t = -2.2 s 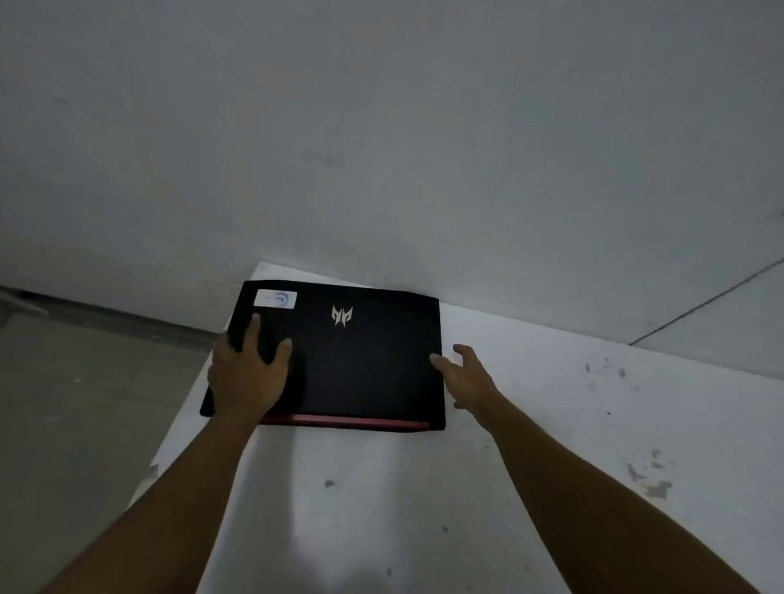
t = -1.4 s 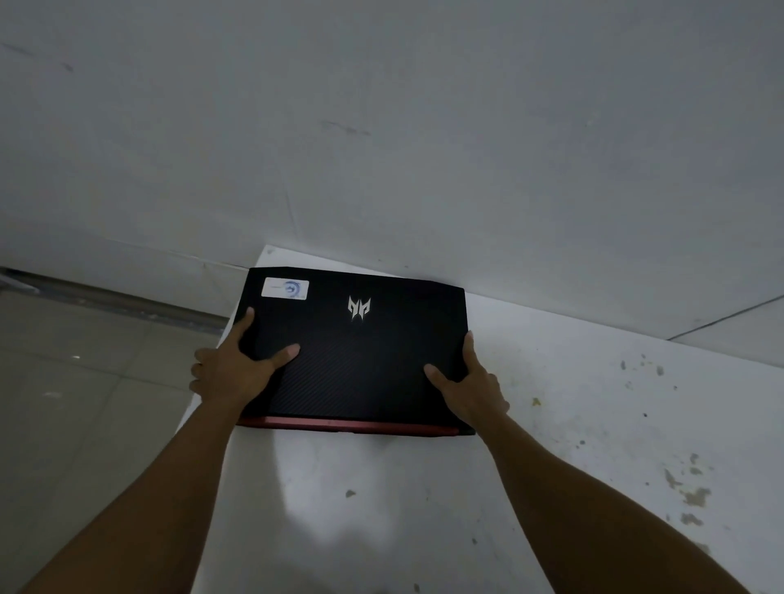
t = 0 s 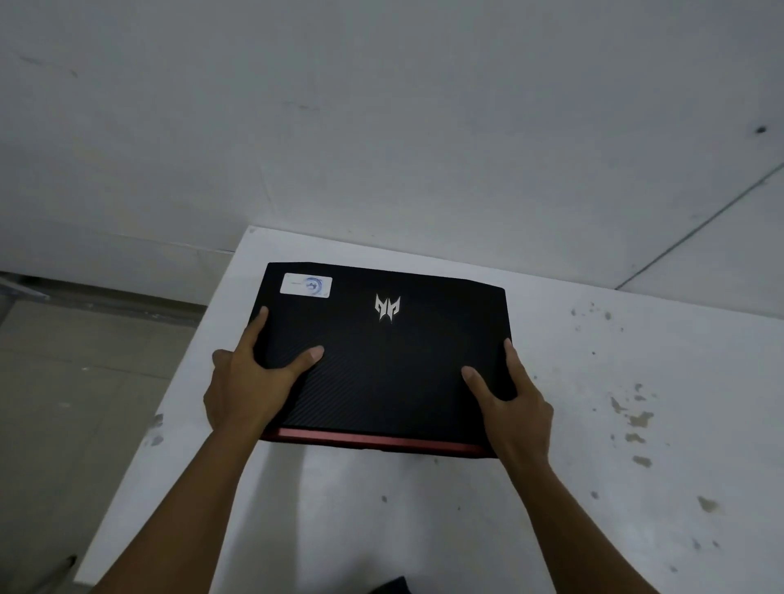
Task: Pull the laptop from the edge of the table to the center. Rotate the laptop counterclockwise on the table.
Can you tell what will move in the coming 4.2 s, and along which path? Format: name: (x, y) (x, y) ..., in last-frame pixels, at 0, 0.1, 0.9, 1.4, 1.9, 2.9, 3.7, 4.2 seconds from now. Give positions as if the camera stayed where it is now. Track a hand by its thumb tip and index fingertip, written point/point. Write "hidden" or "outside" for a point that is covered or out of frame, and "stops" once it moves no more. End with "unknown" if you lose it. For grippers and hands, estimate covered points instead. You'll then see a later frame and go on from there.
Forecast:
black laptop with red trim: (382, 356) (401, 371) (475, 475) (486, 558) (491, 573) (485, 553) (482, 558) outside
left hand: (323, 347)/(261, 308) (339, 361)/(277, 319) (409, 475)/(357, 416) (423, 567)/(367, 491) (427, 579)/(374, 506) (415, 562)/(382, 488) (416, 571)/(375, 495) outside/(394, 582)
right hand: (471, 368)/(512, 340) (491, 386)/(533, 356) (570, 497)/(611, 460) (600, 584)/(629, 543) outside/(632, 557) (593, 573)/(619, 526) (593, 584)/(616, 533) outside

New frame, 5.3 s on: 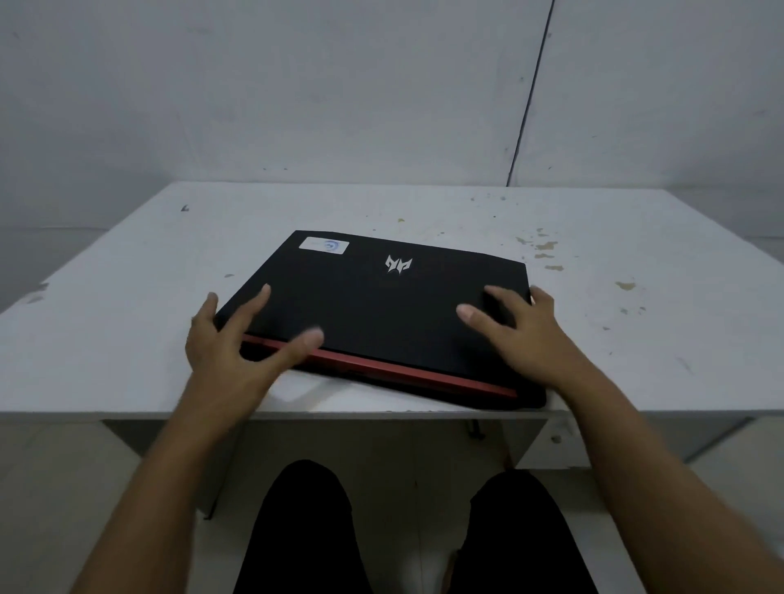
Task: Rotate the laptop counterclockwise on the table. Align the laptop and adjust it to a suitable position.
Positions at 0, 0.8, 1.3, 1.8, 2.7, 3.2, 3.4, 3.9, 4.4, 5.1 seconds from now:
black laptop with red trim: (386, 312) (380, 306) (381, 300) (382, 292) (393, 278) (407, 280) (411, 285) (407, 285) stops
left hand: (317, 343)/(274, 283) (331, 274)/(309, 267) (499, 349)/(409, 292) (477, 406)/(438, 306) (460, 369)/(359, 295) (396, 379)/(354, 284) (370, 375)/(350, 278) (402, 302)/(353, 284) (391, 314)/(358, 288) (460, 373)/(397, 296)
right hand: (463, 307)/(486, 282) (462, 282)/(498, 262) (481, 289)/(488, 269) (481, 282)/(495, 263) (483, 291)/(500, 280) (474, 317)/(504, 294) (456, 336)/(490, 310) (447, 276)/(459, 247) (448, 291)/(473, 252) (483, 255)/(497, 244)

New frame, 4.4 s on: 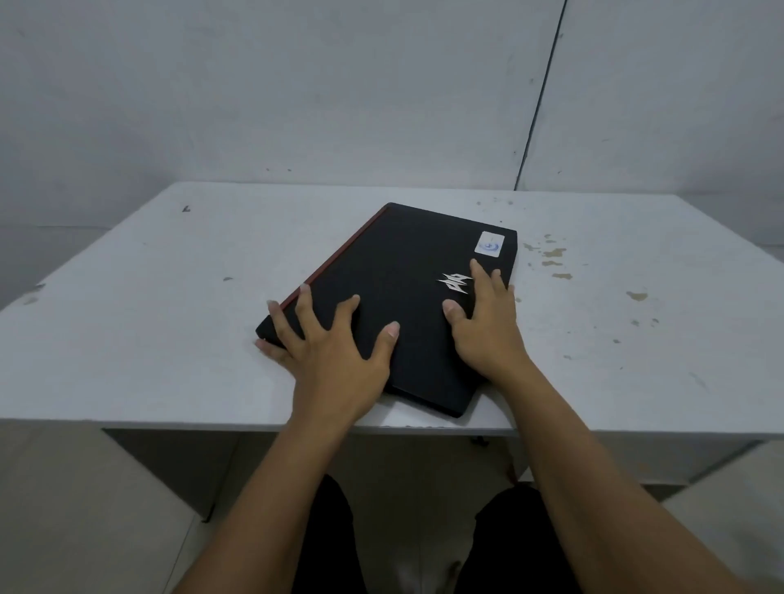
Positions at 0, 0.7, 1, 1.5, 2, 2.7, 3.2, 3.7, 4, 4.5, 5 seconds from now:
black laptop with red trim: (407, 293) (405, 290) (403, 288) (405, 289) (395, 297) (391, 311) (392, 321) (396, 331) (394, 342) stops
left hand: (391, 323)/(358, 295) (463, 389)/(398, 304) (445, 397)/(399, 303) (350, 406)/(363, 306) (349, 344)/(302, 310) (294, 335)/(280, 302) (296, 363)/(276, 299) (306, 435)/(273, 310) (287, 452)/(268, 320) (291, 436)/(266, 326) (289, 439)/(265, 329)
right hand: (452, 299)/(478, 259) (489, 262)/(503, 251) (486, 248)/(504, 238) (497, 278)/(532, 268) (482, 289)/(505, 265) (480, 328)/(514, 300) (474, 385)/(518, 321) (487, 447)/(527, 329) (483, 449)/(526, 354) (503, 437)/(533, 353) (504, 437)/(534, 354)

